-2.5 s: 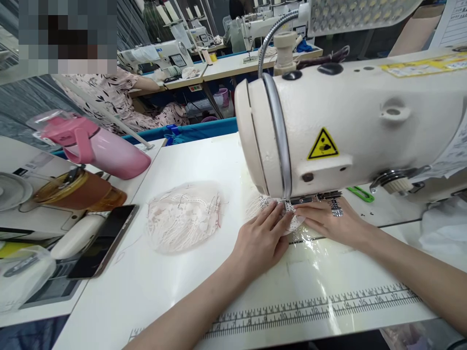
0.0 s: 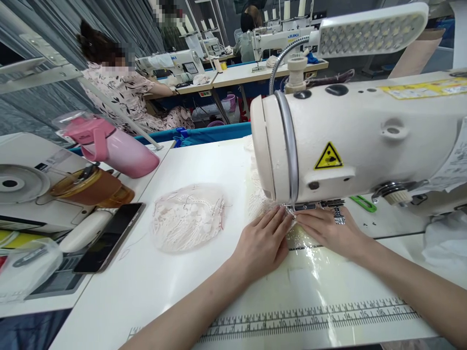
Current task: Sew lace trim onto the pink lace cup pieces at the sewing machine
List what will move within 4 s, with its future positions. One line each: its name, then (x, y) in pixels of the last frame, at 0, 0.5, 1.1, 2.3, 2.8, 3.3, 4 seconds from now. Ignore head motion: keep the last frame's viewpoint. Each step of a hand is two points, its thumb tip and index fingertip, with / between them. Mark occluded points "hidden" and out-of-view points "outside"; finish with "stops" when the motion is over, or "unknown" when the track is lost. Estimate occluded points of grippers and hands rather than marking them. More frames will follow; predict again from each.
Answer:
pink lace cup piece: (270, 214) (272, 213) (268, 211) (267, 203) stops
left hand: (286, 237)/(293, 217) (289, 236)/(296, 222) (279, 228)/(285, 225) (281, 232)/(289, 218) (284, 232)/(289, 215) (286, 234)/(291, 216) (287, 232)/(294, 218)
right hand: (309, 217)/(297, 219) (311, 216)/(297, 218) (302, 225)/(292, 224) (299, 225)/(289, 229) (300, 223)/(289, 223) (302, 216)/(292, 219) (304, 221)/(293, 216)

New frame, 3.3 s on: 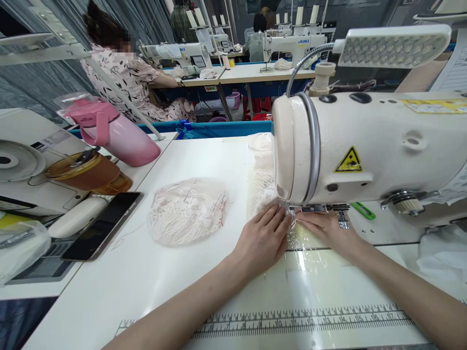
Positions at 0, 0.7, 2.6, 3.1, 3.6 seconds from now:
pink lace cup piece: (269, 202) (269, 203) (272, 188) (276, 205) (276, 205)
pink lace cup piece: (188, 211) (188, 211) (188, 211) (193, 213) (294, 256)
left hand: (287, 234)/(293, 217) (288, 233)/(295, 220) (282, 193)/(282, 192) (202, 223)/(206, 222) (290, 269)/(298, 276)
right hand: (304, 218)/(294, 220) (306, 223)/(295, 218) (312, 220)/(308, 220) (316, 222)/(308, 218) unknown

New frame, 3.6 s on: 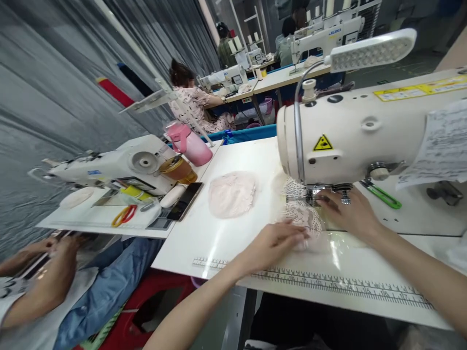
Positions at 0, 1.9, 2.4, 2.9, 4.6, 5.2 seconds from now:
pink lace cup piece: (301, 224) (296, 218) (296, 216) (296, 214) (293, 199) (294, 199)
left hand: (296, 231)/(304, 239) (305, 211)/(311, 200) (305, 211)/(311, 199) (304, 210)/(310, 198) (292, 204)/(299, 212) (298, 210)/(310, 202)

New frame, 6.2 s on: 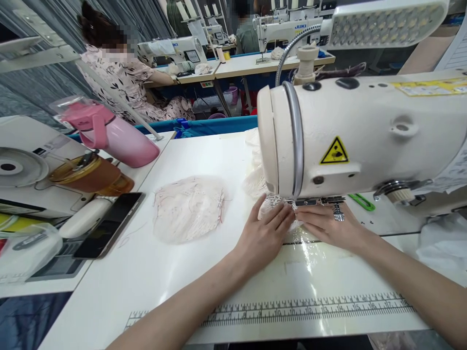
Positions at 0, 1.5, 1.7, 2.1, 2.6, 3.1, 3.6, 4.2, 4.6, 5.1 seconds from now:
pink lace cup piece: (274, 210) (267, 196) (268, 196) (268, 197) (269, 197) (267, 196) (273, 209) stops
left hand: (287, 228)/(296, 214) (285, 231)/(286, 212) (287, 235)/(289, 213) (288, 231)/(290, 211) (279, 223)/(289, 219) (276, 218)/(281, 219) (279, 231)/(272, 235) (282, 238)/(274, 245) (278, 240)/(289, 217) (277, 237)/(288, 214)
right hand: (308, 216)/(299, 219) (300, 223)/(290, 221) (302, 222)/(292, 220) (305, 218)/(296, 212) (305, 215)/(295, 209) (301, 218)/(289, 216) (296, 237)/(290, 235) (295, 246)/(291, 245) (297, 239)/(289, 245) (294, 239)/(290, 246)

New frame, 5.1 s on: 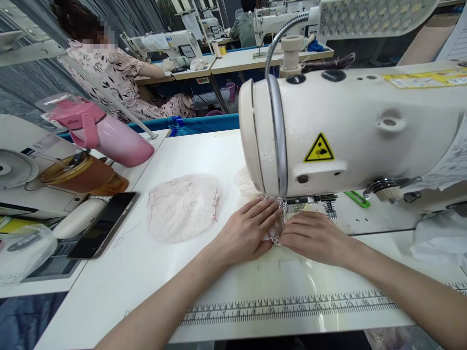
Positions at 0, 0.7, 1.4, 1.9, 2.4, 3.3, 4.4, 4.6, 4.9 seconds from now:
pink lace cup piece: (267, 206) (268, 208) (268, 210) (257, 201) (256, 197) (252, 193) (250, 187) stops
left hand: (271, 236)/(283, 212) (278, 234)/(284, 209) (278, 234)/(287, 210) (276, 226)/(279, 224) (273, 221)/(277, 216) (278, 226)/(286, 209) (276, 223)/(283, 207) stops
right hand: (288, 237)/(284, 244) (293, 229)/(288, 236) (297, 219)/(295, 220) (291, 223)/(285, 226) (293, 219)/(282, 222) (297, 208)/(288, 210) (294, 217)/(285, 209) stops

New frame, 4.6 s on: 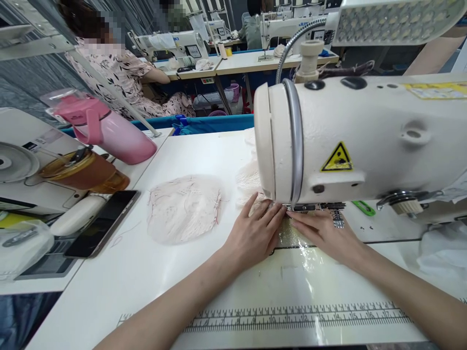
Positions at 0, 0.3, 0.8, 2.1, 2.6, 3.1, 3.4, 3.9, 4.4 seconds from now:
pink lace cup piece: (256, 191) (256, 191) (253, 189) (275, 204) stops
pink lace cup piece: (185, 208) (185, 208) (185, 208) (190, 205) (176, 216) (88, 235) (277, 266) (284, 263) (279, 250)
left hand: (279, 228)/(286, 211) (279, 227)/(285, 209) (279, 226)/(284, 207) (203, 216)/(207, 217) (142, 204)/(142, 205) outside (273, 226)/(273, 224) (300, 255)/(300, 224) (291, 247)/(296, 217)

